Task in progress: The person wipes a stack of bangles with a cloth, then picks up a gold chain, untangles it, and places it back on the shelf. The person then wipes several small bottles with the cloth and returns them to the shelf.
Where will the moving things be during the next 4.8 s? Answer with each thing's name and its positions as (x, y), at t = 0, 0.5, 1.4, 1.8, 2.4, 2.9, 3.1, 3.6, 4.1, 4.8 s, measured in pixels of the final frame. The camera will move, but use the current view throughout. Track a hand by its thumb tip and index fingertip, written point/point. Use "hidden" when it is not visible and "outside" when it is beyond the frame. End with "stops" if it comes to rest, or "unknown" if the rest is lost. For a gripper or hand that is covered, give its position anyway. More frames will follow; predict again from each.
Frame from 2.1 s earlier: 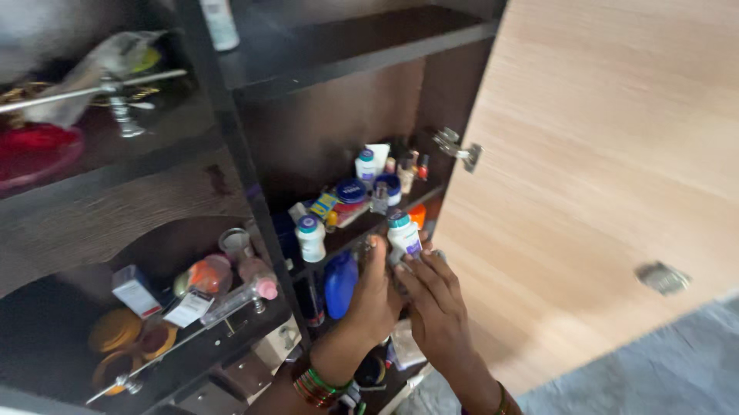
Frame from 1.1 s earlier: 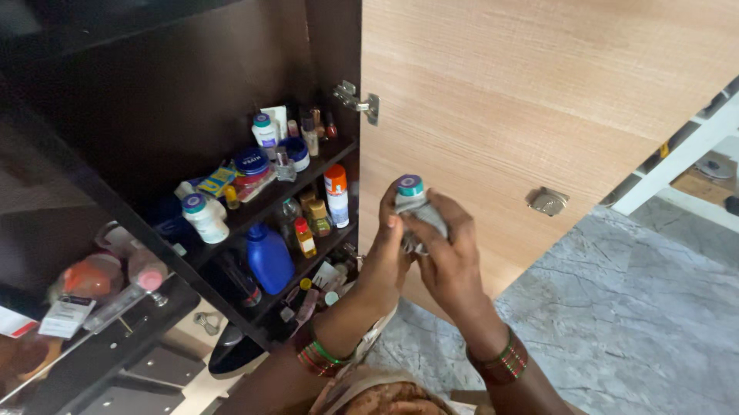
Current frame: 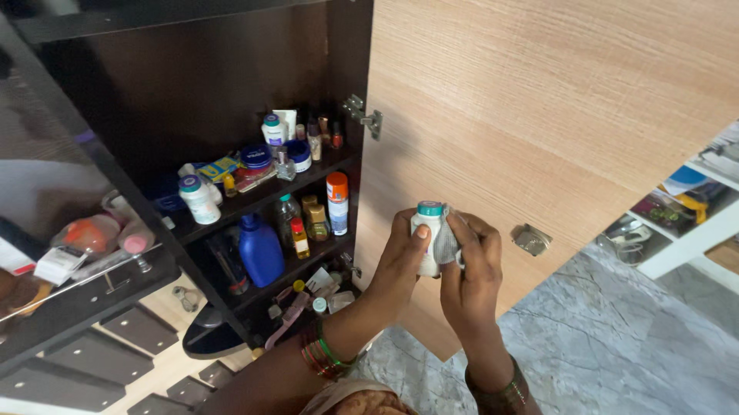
white powder bottle with teal cap: (428, 237) (416, 221) (396, 224) (417, 234) (426, 236) (452, 242) (449, 241) (428, 230) (451, 241) (441, 252)
small grey cloth: (447, 240) (427, 251) (412, 244) (434, 247) (443, 279) (461, 263) (467, 258) (452, 264) (461, 272) (457, 265)
left hand: (419, 228)/(430, 215) (399, 212)/(420, 205) (395, 214)/(407, 199) (404, 220)/(421, 208) (440, 229)/(434, 222) (443, 232)/(460, 220) (453, 231)/(464, 218) (440, 221)/(431, 208) (432, 226)/(457, 213) (428, 245)/(444, 235)
right hand: (454, 255)/(451, 216) (426, 262)/(422, 236) (413, 261)/(421, 227) (437, 263)/(448, 224) (449, 291)/(447, 253) (470, 267)/(470, 234) (471, 264)/(473, 230) (449, 276)/(464, 240) (457, 280)/(474, 238) (446, 269)/(468, 241)

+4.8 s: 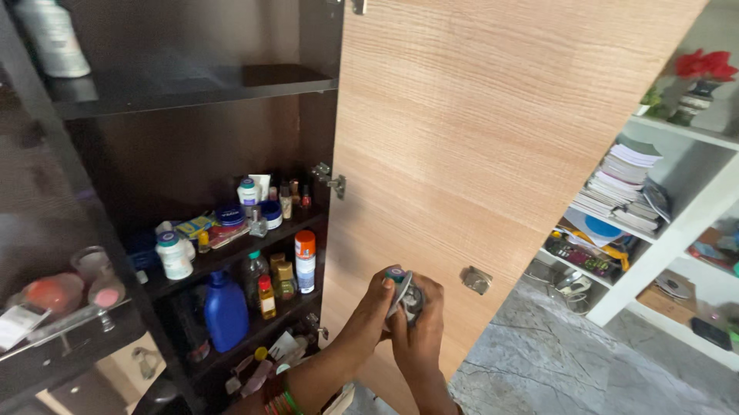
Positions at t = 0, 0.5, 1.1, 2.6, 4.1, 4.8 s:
white powder bottle with teal cap: (395, 289) (325, 274) (227, 288) (266, 252) (112, 35) (108, 46)
small grey cloth: (408, 299) (338, 283) (257, 313) (211, 227) hidden hidden
left hand: (383, 283)/(397, 276) (335, 278)/(327, 250) (208, 277)/(243, 256) (196, 216)/(223, 196) (169, 93)/(112, 65) (163, 86)/(123, 72)
right hand: (399, 303)/(415, 276) (330, 294)/(334, 262) (242, 317)/(247, 282) (246, 265)/(250, 227) (107, 46)/(99, 15) (141, 4)/outside

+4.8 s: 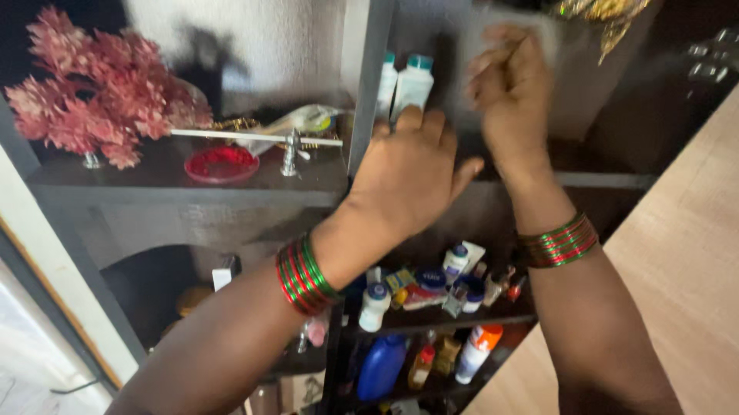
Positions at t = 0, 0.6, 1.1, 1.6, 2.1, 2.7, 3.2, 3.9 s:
small grey cloth: hidden (530, 232) (494, 266) hidden hidden (513, 249) (471, 320) (465, 403)
small white bottle with teal cap and purple label: hidden hidden hidden hidden hidden (473, 253) (459, 302) hidden
left hand: (477, 170)/(438, 142) (532, 270)/(535, 178) (476, 253)/(469, 217) (483, 244)/(467, 227) (470, 246)/(464, 219) (479, 267)/(468, 221) (436, 303)/(490, 316) (424, 394)/(480, 406)
right hand: (484, 64)/(487, 29) (496, 267)/(550, 201) (502, 267)/(479, 251) (471, 248)/(477, 248) (471, 254)/(475, 254) (501, 263)/(498, 232) (463, 342)/(476, 309) outside/(438, 412)

